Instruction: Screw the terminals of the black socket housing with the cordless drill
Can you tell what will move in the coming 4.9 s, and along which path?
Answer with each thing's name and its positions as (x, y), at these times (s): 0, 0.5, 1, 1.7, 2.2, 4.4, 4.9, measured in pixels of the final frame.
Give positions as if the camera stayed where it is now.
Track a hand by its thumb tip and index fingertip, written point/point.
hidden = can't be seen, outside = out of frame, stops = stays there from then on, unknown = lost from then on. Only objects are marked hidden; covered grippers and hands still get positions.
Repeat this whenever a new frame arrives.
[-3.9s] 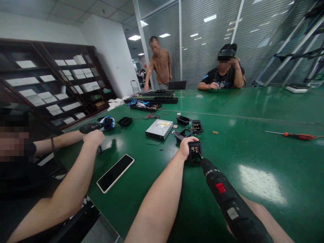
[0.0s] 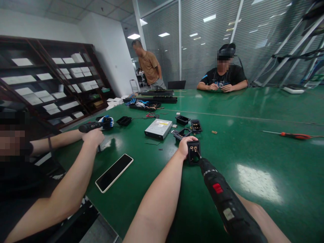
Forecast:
right hand: (223, 207)/(221, 215) (225, 213)/(223, 219) (223, 214)/(222, 219) (222, 214)/(217, 215) (223, 211)/(218, 213) unknown

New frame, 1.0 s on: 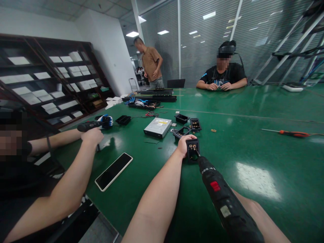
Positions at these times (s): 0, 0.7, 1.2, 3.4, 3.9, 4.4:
right hand: (221, 210)/(220, 216) (220, 211)/(215, 212) (221, 208)/(216, 210) unknown

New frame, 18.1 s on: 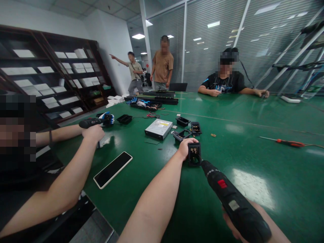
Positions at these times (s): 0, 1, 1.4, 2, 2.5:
right hand: (225, 215)/(226, 216) (224, 208)/(231, 222) (222, 213)/(217, 203) (229, 206)/(227, 213) (224, 207)/(232, 223)

